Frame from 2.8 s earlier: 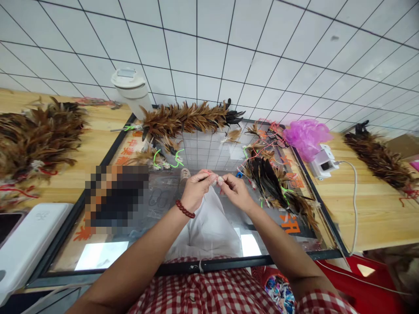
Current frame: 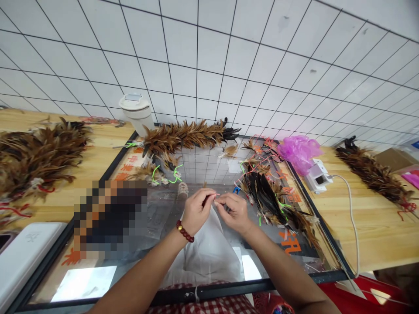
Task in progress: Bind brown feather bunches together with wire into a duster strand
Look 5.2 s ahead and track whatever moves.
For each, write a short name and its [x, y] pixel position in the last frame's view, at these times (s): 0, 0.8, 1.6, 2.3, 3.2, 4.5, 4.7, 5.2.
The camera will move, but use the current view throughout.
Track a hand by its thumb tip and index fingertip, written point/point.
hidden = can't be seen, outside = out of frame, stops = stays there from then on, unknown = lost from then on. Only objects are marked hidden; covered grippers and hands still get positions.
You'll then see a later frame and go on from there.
small brown feather bunch with wire: [215, 197] [212, 188] [208, 188] [215, 190] [213, 185] [215, 183] [213, 184] [212, 181]
left hand: [213, 197]/[217, 196] [211, 196]/[213, 199] [214, 194]/[213, 197] [214, 192]/[213, 190] [217, 193]/[216, 195] [221, 198]/[215, 194] [224, 200]/[217, 194] [220, 195]/[217, 193]
right hand: [218, 204]/[215, 205] [225, 192]/[223, 196] [214, 196]/[214, 199] [220, 193]/[217, 192] [222, 194]/[221, 193] [225, 190]/[225, 193] stops

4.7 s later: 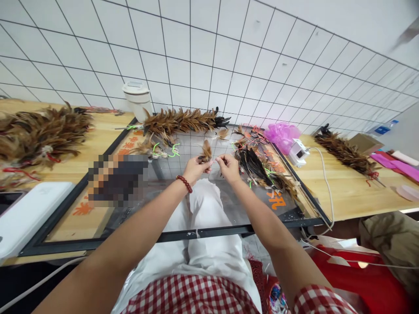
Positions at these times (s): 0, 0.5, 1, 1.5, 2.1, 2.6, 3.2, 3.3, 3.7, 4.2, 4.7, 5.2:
small brown feather bunch with wire: [207, 153] [205, 151] [207, 152] [204, 151] [204, 150] [199, 150] [202, 150] [202, 149] [203, 149] [203, 150] [204, 149] [200, 147]
black feather bunch: [251, 163] [251, 163] [251, 163] [251, 163] [251, 163] [251, 163] [262, 163] [264, 159] [249, 156] [293, 158] [266, 156] [266, 156]
left hand: [216, 163]/[211, 161] [213, 161]/[210, 161] [214, 161]/[206, 160] [210, 159]/[208, 160] [211, 158]/[207, 161] [208, 155]/[204, 159] [209, 156]/[205, 160] [209, 156]/[205, 160] [210, 156]/[205, 161] [210, 157]/[205, 162] [210, 158]/[206, 162] [205, 154]/[203, 160]
right hand: [217, 158]/[217, 162] [217, 157]/[217, 161] [217, 157]/[216, 161] [217, 160]/[216, 164] [214, 162]/[215, 167] [209, 164]/[209, 168] [272, 177]/[274, 178] [273, 174]/[275, 176] [259, 171]/[260, 171] [294, 174]/[297, 175] [250, 165]/[242, 157] [247, 175]/[242, 171]

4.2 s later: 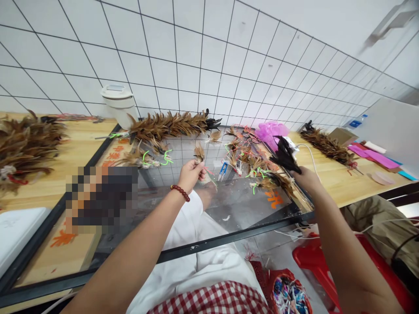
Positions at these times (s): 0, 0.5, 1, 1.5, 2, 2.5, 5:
small brown feather bunch with wire: [199, 155] [200, 154] [195, 152] [193, 150] [180, 144] [184, 139] [189, 135]
black feather bunch: [285, 156] [260, 155] stops
small brown feather tuft: [215, 136] [215, 136] [215, 136] [215, 136] [215, 136] [206, 135] hidden
left hand: [207, 162]/[202, 167] [207, 163]/[202, 168] [202, 160]/[200, 165] [202, 155]/[200, 161] [188, 150]/[187, 154] [189, 143]/[189, 148] [187, 142]/[186, 146]
right hand: [289, 172]/[291, 172] [247, 167]/[239, 159] [245, 178]/[240, 173] [228, 173]/[220, 168] [223, 161]/[222, 162] [203, 140]/[208, 144] [204, 128]/[203, 130]

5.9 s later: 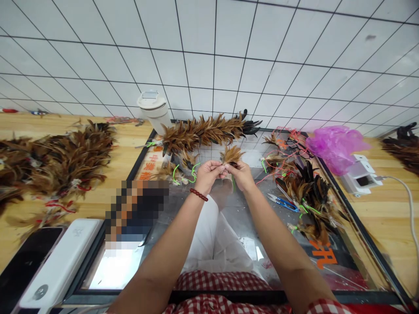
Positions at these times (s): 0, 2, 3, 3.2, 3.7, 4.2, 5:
small brown feather bunch with wire: [231, 158] [232, 154] [226, 158] [219, 153] [222, 158] [222, 160] [210, 162]
brown feather bunch with green ties: [175, 170] [197, 149] [253, 162] [256, 164] [263, 169] stops
left hand: [226, 166]/[220, 165] [227, 171]/[225, 173] [229, 166]/[228, 170] [223, 162]/[220, 166] [230, 166]/[224, 172] [232, 165]/[227, 168] [220, 159]/[217, 166]
right hand: [226, 166]/[227, 162] [205, 160]/[205, 156] [239, 164]/[239, 169] [244, 164]/[249, 159] [236, 163]/[236, 166] [235, 165]/[235, 167] [225, 180]/[228, 182]

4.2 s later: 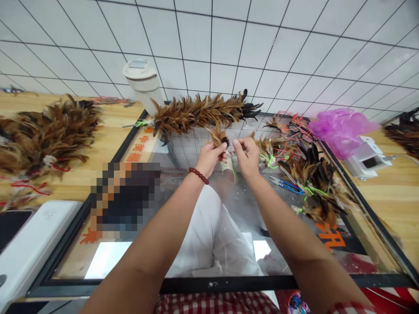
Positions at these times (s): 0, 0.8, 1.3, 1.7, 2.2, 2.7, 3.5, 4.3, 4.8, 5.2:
small brown feather bunch with wire: [219, 138] [206, 139] [212, 139] [218, 139] [207, 136] [207, 139] [210, 137] [215, 147] [212, 146] [213, 145]
left hand: [230, 143]/[225, 147] [217, 138]/[214, 145] [221, 140]/[220, 147] [232, 144]/[226, 146] [223, 138]/[221, 143] [221, 140]/[219, 144] [223, 139]/[222, 143] [228, 148]/[223, 147] [227, 147]/[220, 146] [226, 147]/[220, 144]
right hand: [234, 143]/[233, 147] [222, 158]/[226, 161] [238, 143]/[236, 145] [232, 146]/[235, 144] [230, 146]/[228, 146] [224, 153]/[228, 157] [236, 143]/[233, 146] [237, 143]/[238, 148] [238, 144]/[237, 145] [228, 149]/[226, 150]

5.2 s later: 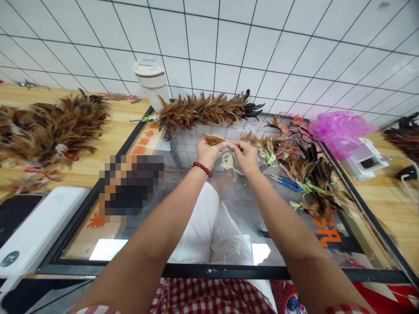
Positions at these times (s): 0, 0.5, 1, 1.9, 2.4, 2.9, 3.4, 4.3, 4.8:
small brown feather bunch with wire: [215, 140] [225, 130] [225, 127] [229, 135] [236, 135] [227, 134] [218, 130] [234, 140] [208, 130]
left hand: [228, 143]/[223, 140] [236, 142]/[233, 142] [236, 142]/[230, 151] [228, 144]/[227, 153] [232, 143]/[232, 156] [234, 145]/[231, 154] [227, 139]/[228, 144] [235, 152]/[231, 160] [199, 138]/[205, 140]
right hand: [230, 145]/[228, 146] [236, 138]/[235, 143] [231, 144]/[232, 150] stops

